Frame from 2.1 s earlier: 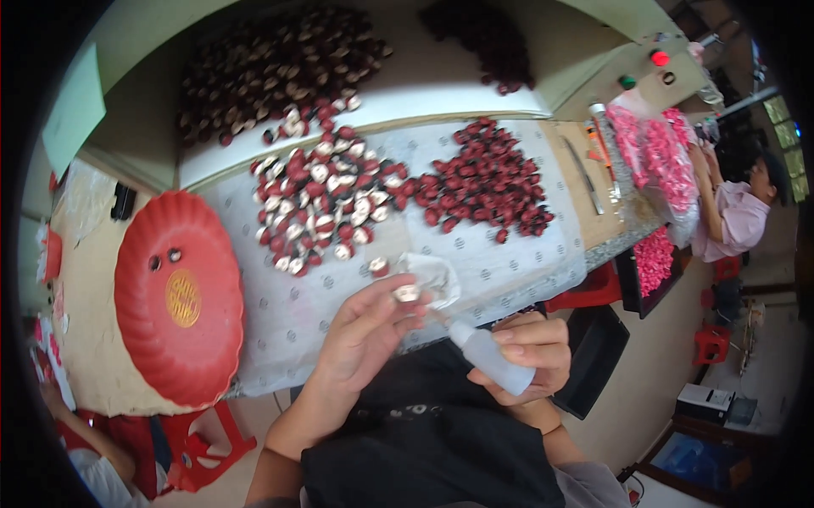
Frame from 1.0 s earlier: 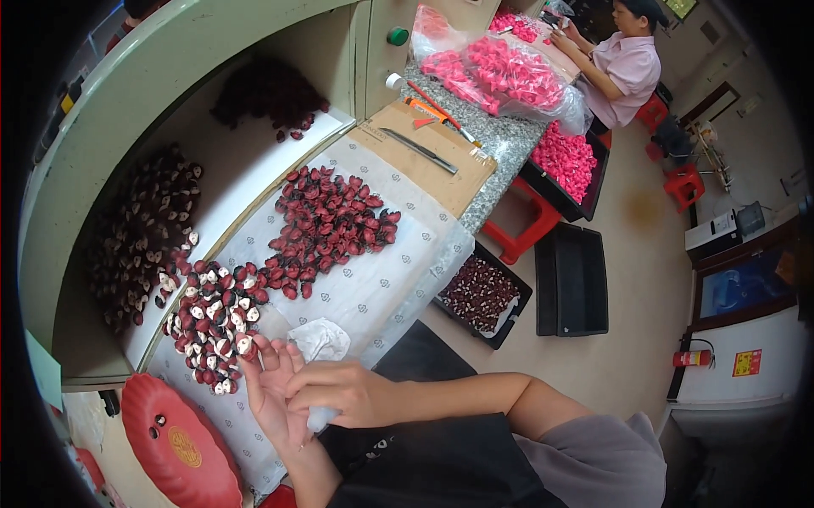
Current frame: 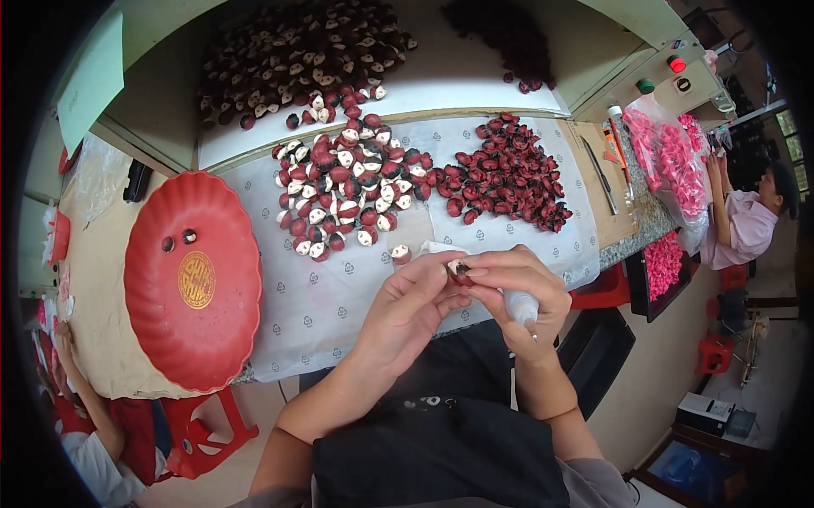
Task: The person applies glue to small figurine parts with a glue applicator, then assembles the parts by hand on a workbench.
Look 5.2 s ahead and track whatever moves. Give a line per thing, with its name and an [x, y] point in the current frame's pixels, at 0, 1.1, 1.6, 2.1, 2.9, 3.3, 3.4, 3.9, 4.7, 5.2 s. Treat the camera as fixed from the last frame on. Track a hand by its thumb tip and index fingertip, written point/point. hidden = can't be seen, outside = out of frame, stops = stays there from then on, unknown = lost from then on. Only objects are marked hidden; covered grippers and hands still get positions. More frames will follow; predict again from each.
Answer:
translucent glue bottle: [520, 306] [517, 293] [504, 289] [484, 329] [445, 279] [502, 309] [525, 302] [543, 359] [505, 363] [512, 364]
red and white figurine head: [455, 269] [455, 284] [446, 278] [444, 295] [162, 268] stops
red and white figurine head: [401, 255] [401, 255] [401, 255] [401, 255] [407, 259] [440, 280] [441, 278] [438, 288] stops
small dark red and black figurine part: [466, 276] [460, 288] [450, 282] [449, 293] hidden hidden hidden hidden hidden hidden
left hand: [431, 270]/[457, 255] [447, 297]/[447, 270] [440, 298]/[438, 273] [441, 309]/[445, 274] [318, 316]/[307, 273] [421, 291]/[438, 257] [420, 290]/[439, 256] [414, 292]/[443, 268] stops
right hand: [470, 290]/[478, 271] [468, 293]/[473, 279] [452, 289]/[457, 276] [452, 303]/[459, 282] [417, 277]/[420, 245] [471, 311]/[496, 272] [505, 317]/[525, 278] [509, 386]/[556, 344] [469, 380]/[519, 354] [473, 382]/[526, 355]

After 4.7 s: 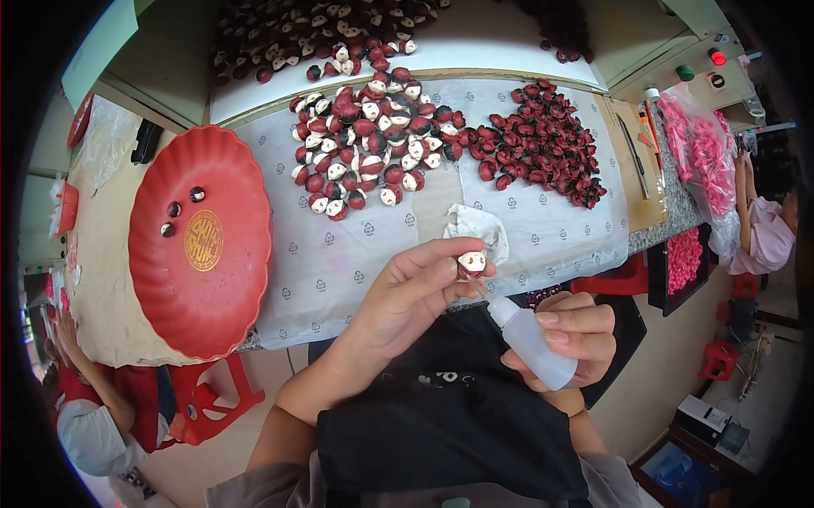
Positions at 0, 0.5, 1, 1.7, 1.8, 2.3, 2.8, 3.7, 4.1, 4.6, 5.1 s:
translucent glue bottle: [534, 345] [541, 347] [543, 335] [613, 232] [598, 253] [464, 310] [532, 286] [545, 282] [535, 272] [511, 309] [510, 327]
red and white figurine head: [471, 264] [467, 260] [466, 257] [410, 227] [421, 218] [434, 196] [460, 224] [471, 249] [468, 259] [465, 267] [471, 278]
small dark red and black figurine part: hidden hidden hidden [595, 199] [573, 224] [414, 275] [477, 231] [479, 255] [473, 262] [473, 266] [477, 275]
left hand: [445, 266]/[479, 245] [439, 261]/[473, 241] [433, 259]/[464, 236] [381, 233]/[409, 201] [395, 226]/[421, 196] [409, 206]/[434, 176] [435, 226]/[462, 204] [460, 267]/[459, 232] [459, 275]/[459, 247] [460, 279]/[462, 237] [470, 288]/[478, 254]
right hand: [493, 361]/[551, 337] [496, 362]/[558, 339] [501, 346]/[563, 328] [593, 214]/[601, 205] [567, 233]/[576, 220] [425, 288]/[428, 274] [485, 246]/[496, 230] [485, 268]/[490, 249] [480, 269]/[481, 259] [473, 276]/[492, 250] [477, 292]/[490, 270]

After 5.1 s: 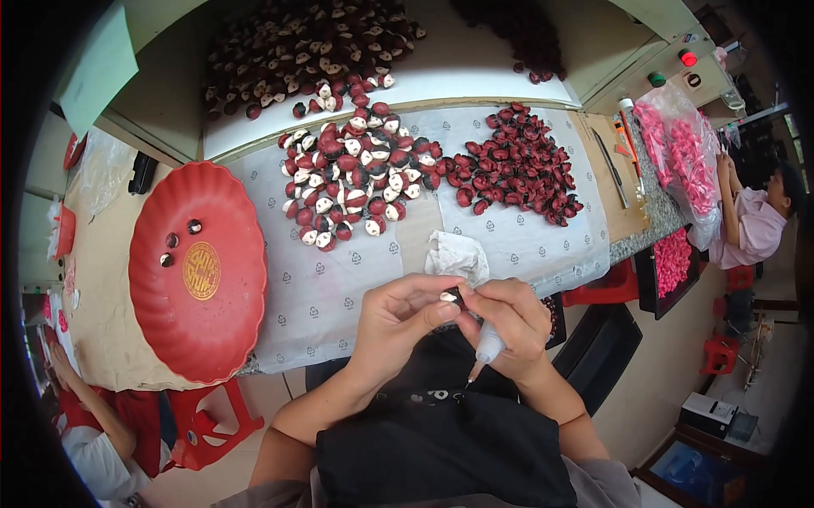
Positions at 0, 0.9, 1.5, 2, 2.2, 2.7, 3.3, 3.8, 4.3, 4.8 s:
translucent glue bottle: [490, 342] [480, 207] [496, 318] [553, 320] [575, 351] [536, 368] [532, 369] [534, 365] [556, 354] [575, 237]
red and white figurine head: [450, 298] [212, 288] [221, 329] stops
red and white figurine head: [431, 180] [442, 199] [471, 275] [462, 280] [463, 290] [470, 298] [466, 295] [463, 292] [457, 281] [385, 258]
left hand: [450, 308]/[456, 276] [216, 296]/[205, 279] [459, 287]/[467, 255] [438, 286]/[463, 257] [439, 292]/[467, 267] [447, 297]/[475, 275] unknown
right hand: [458, 311]/[467, 291] [445, 215]/[456, 190] [464, 285]/[482, 272] [531, 339]/[559, 305] [543, 377]/[588, 332] [494, 388]/[551, 363] [495, 389]/[546, 364] [495, 383]/[547, 357] [517, 366]/[570, 336] [560, 227]/[576, 223]

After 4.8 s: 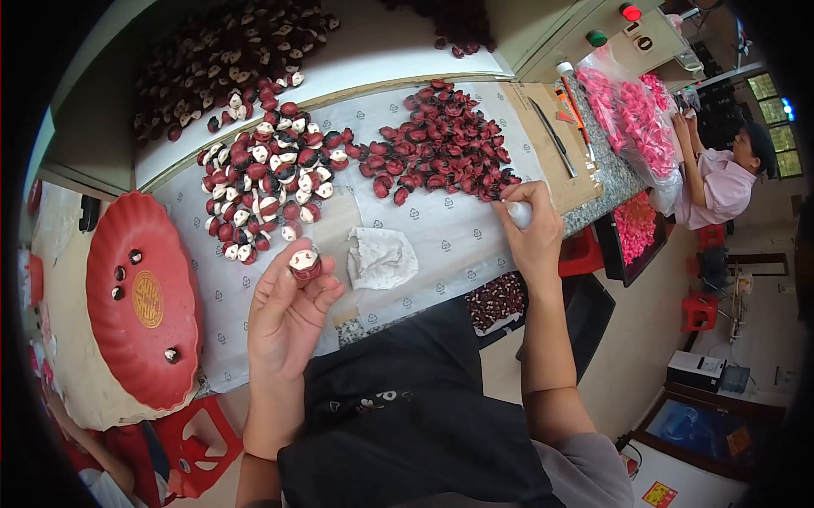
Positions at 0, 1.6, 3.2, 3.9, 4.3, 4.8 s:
translucent glue bottle: [519, 213] [397, 319] [461, 282] [428, 335] [417, 334] [325, 247]
red and white figurine head: [304, 264] [309, 243] [362, 289] [348, 306] [325, 312] [185, 335]
red and white figurine head: [309, 212] [309, 212] [309, 212] [309, 212] [309, 212] [304, 233]
small dark red and black figurine part: [500, 196] hidden [396, 284] [381, 299] [362, 296] hidden
left hand: [277, 275]/[300, 237] [313, 246]/[343, 212] [381, 295]/[378, 271] [377, 312]/[379, 271] [355, 314]/[357, 278] [184, 336]/[162, 310]
right hand: [502, 204]/[519, 198] [358, 313]/[351, 294] [405, 285]/[405, 275] [387, 303]/[387, 283] [376, 312]/[371, 284] [319, 251]/[308, 226]

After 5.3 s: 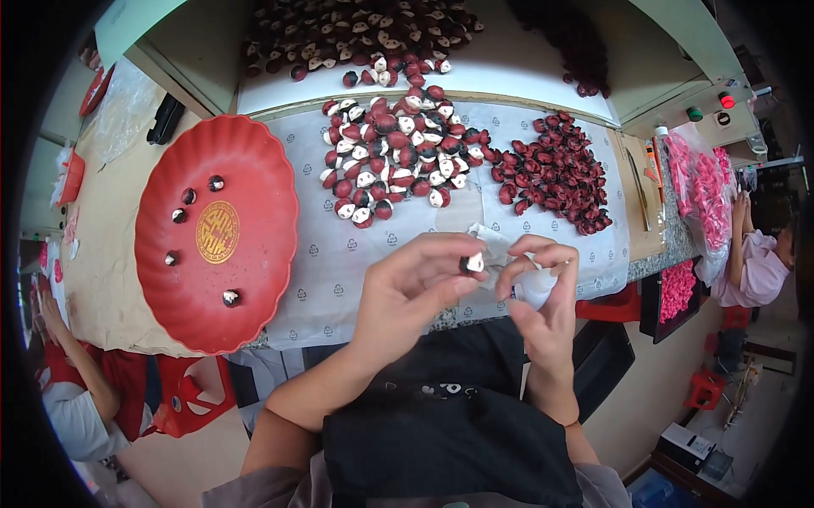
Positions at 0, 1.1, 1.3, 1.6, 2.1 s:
translucent glue bottle: [533, 287] [543, 362] stops
red and white figurine head: [472, 264] [488, 282] [488, 281] [489, 280] hidden
left hand: [468, 286]/[474, 248] [460, 276]/[490, 257] stops
right hand: [509, 301]/[530, 264] [503, 385]/[562, 358] [500, 377]/[558, 354] [494, 378]/[557, 355] [503, 374]/[560, 351]

